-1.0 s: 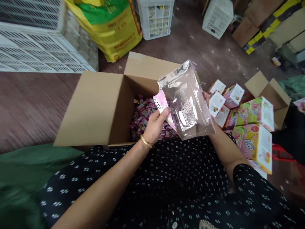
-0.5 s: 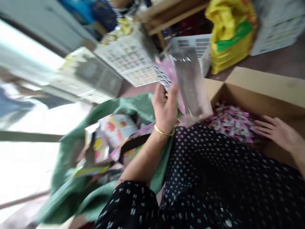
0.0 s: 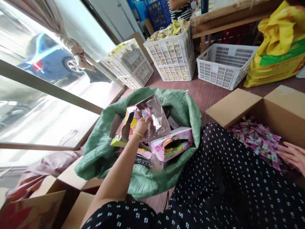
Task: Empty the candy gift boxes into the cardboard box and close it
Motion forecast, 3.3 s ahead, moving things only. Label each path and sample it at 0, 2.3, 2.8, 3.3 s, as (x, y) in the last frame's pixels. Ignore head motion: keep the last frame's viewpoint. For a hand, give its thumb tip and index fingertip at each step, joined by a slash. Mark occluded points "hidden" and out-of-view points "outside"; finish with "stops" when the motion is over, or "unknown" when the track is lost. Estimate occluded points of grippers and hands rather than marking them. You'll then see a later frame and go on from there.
clear plastic bag with pink label: (154, 118) (156, 135) hidden hidden
green woven sack: (138, 149) (97, 118) (110, 92) (117, 107)
left hand: (149, 116)/(148, 121) (161, 133)/(160, 122) unknown
right hand: (285, 144)/(280, 143) (171, 84)/(169, 57) (162, 89)/(148, 68) (180, 94)/(177, 73)

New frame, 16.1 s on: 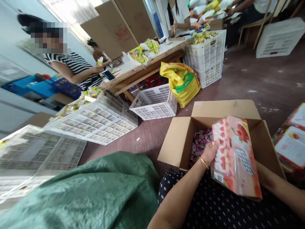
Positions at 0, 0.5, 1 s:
red-orange candy gift box: (236, 156) (234, 151) (227, 147)
left hand: (219, 140)/(224, 143) (220, 132)/(222, 144) (219, 138)/(217, 143)

